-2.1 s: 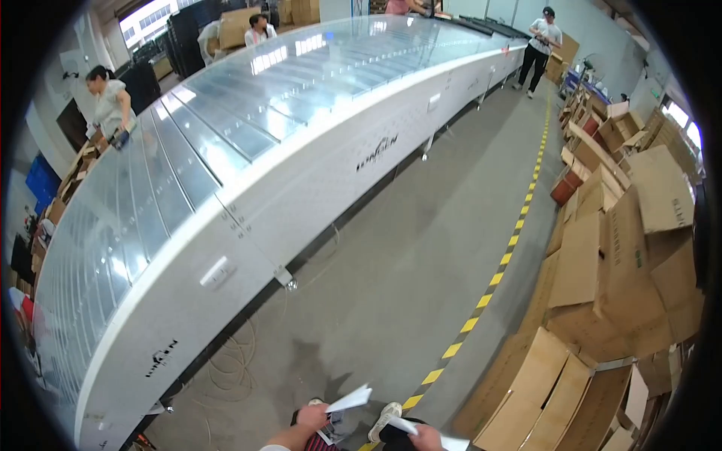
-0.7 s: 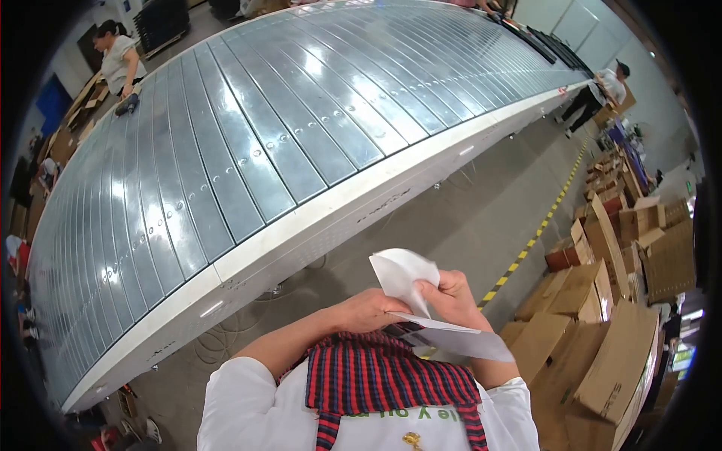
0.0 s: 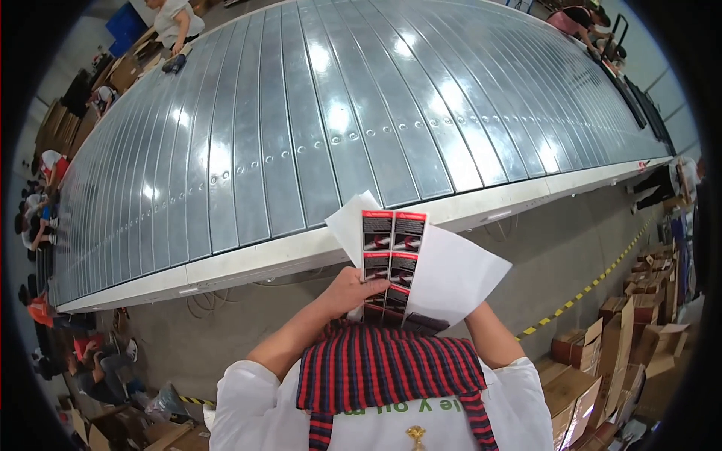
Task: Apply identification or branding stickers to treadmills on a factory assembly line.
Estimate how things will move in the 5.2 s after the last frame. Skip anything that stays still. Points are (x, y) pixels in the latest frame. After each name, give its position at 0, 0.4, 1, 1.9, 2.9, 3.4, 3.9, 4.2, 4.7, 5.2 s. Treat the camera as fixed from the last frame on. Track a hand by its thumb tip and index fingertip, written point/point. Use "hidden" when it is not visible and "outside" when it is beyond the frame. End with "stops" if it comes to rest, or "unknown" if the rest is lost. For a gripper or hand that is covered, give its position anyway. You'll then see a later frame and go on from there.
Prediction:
sheet of red, black and blue stickers: (423, 271) (398, 215) (321, 252) (321, 280) (310, 282) (283, 349) (316, 397) (310, 386) (297, 373) (295, 371)
white paper tissue: (350, 223) (415, 154) (403, 70) (375, 154) (404, 172) (400, 155) (406, 136) (401, 178) (406, 190) (392, 184)
left hand: (388, 283)/(395, 278) (375, 242)/(377, 227) (337, 279)/(325, 275) (337, 306)/(333, 303) (322, 302)/(318, 299) (291, 368)/(292, 366) (331, 408)/(335, 415) (323, 395)/(323, 397) (308, 383)/(309, 386) (306, 382)/(307, 386)
right hand: (421, 252)/(418, 224) (441, 191)/(428, 171) (407, 84)/(403, 78) (360, 170)/(368, 167) (390, 193)/(397, 191) (383, 171)/(391, 172) (383, 138)/(391, 143) (387, 195)/(395, 193) (388, 190)/(398, 192) (376, 181)/(387, 185)

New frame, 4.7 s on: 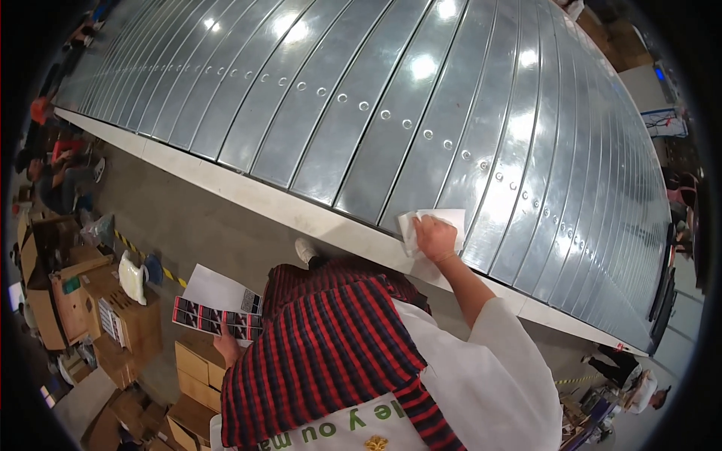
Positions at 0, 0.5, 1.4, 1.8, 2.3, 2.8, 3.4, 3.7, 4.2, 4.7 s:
sheet of red, black and blue stickers: (218, 304) (219, 298) (215, 285) (212, 284) (213, 285) (217, 298) (212, 302) (209, 319) (221, 323) (212, 315)
white paper tissue: (433, 229) (426, 216) (389, 181) (375, 171) (365, 166) (371, 163) (360, 185) (315, 196) (334, 200) (282, 180)
left hand: (221, 321)/(222, 320) (222, 315)/(221, 316) (220, 302)/(225, 307) (219, 301)/(225, 308) (222, 303)/(225, 305) (227, 315)/(230, 318) (223, 318)/(224, 317) (222, 334)/(223, 331) (228, 337)/(231, 338) (223, 327)/(225, 328)
right hand: (417, 215)/(425, 223) (414, 200)/(421, 210) (419, 181)/(421, 173) (405, 190)/(400, 176) (392, 200)/(387, 192) (373, 201)/(368, 196) (338, 215)/(347, 212) (301, 233)/(311, 227) (315, 232)/(330, 228) (271, 217)/(281, 210)

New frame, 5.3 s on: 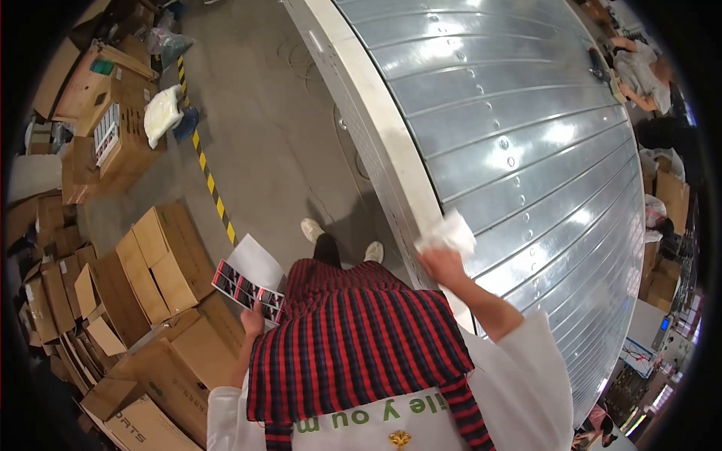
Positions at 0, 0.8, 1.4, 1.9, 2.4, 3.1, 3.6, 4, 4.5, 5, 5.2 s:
sheet of red, black and blue stickers: (249, 280) (225, 255) (223, 208) (201, 177) (144, 143) (146, 218) (127, 243) (104, 239) (102, 165) (73, 137) (53, 180)
white paper tissue: (448, 236) (449, 205) (385, 79) (368, 34) (157, 23) (97, 121) (72, 167) (82, 170) stops
left hand: (257, 301)/(253, 302) (233, 275)/(233, 277) (234, 222)/(232, 231) (208, 179)/(208, 194) (143, 151)/(150, 155) (146, 217)/(156, 219) (128, 242)/(135, 241) (103, 238)/(108, 237) (99, 176)/(102, 179) (67, 148)/(69, 152) (50, 183)/(51, 187)
right hand: (418, 258)/(426, 257) (414, 218)/(427, 223) (351, 88)/(366, 90) (331, 41)/(344, 43) (155, 6)/(157, 13) (88, 109)/(93, 109) (64, 163)/(69, 161) (80, 148)/(83, 144) (151, 114)/(158, 112) (217, 83)/(223, 83) (207, 87)/(213, 86)

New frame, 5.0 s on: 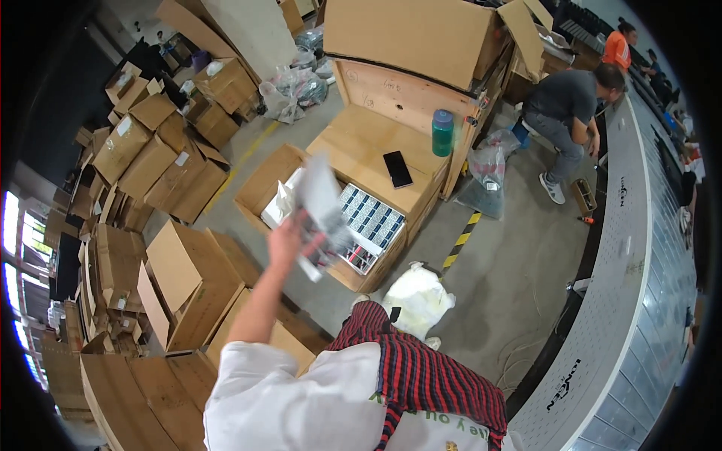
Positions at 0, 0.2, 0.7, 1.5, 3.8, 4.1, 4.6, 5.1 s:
sheet of red, black and blue stickers: (319, 216) (235, 202) (278, 196) (260, 175) (433, 271) (477, 289) (489, 285) (491, 281)
left hand: (297, 223)/(294, 226) (226, 201)/(224, 203) (268, 186)/(269, 184) (266, 193)/(274, 189) (436, 249)/(437, 249) (490, 273)/(491, 275) (498, 273)/(502, 275) (506, 266)/(506, 267)
right hand: (467, 383)/(468, 384) (460, 375)/(462, 376) (415, 382)/(417, 384) (398, 360)/(405, 360) (429, 358)/(433, 362) (435, 366)/(439, 367) (445, 375)/(448, 376) (429, 382)/(432, 383)

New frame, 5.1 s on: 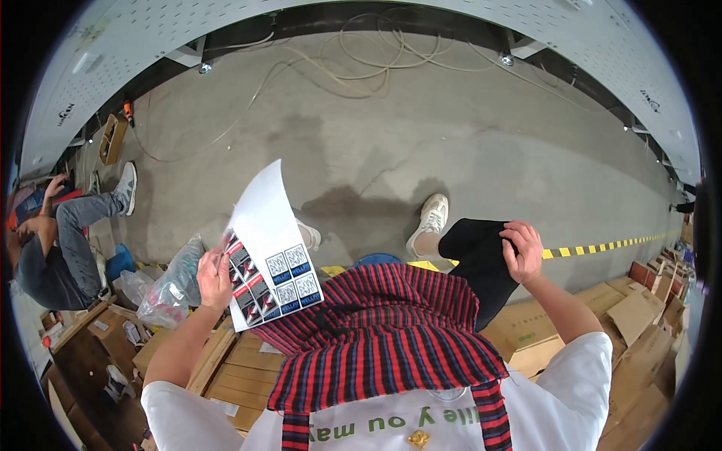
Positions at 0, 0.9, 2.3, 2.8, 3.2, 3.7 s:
sheet of red, black and blue stickers: (269, 254) (276, 219) (267, 238) (271, 237) (274, 235) (287, 229)
left hand: (225, 257)/(226, 249) (236, 226)/(235, 228) (233, 245)/(237, 244) (238, 242)/(240, 242) (241, 240)/(243, 239) (252, 230)/(254, 227)
right hand: (507, 242)/(506, 235) (513, 217)/(508, 212) (480, 186)/(483, 181) (488, 187)/(490, 183) (491, 191)/(493, 186) (479, 185)/(482, 180)

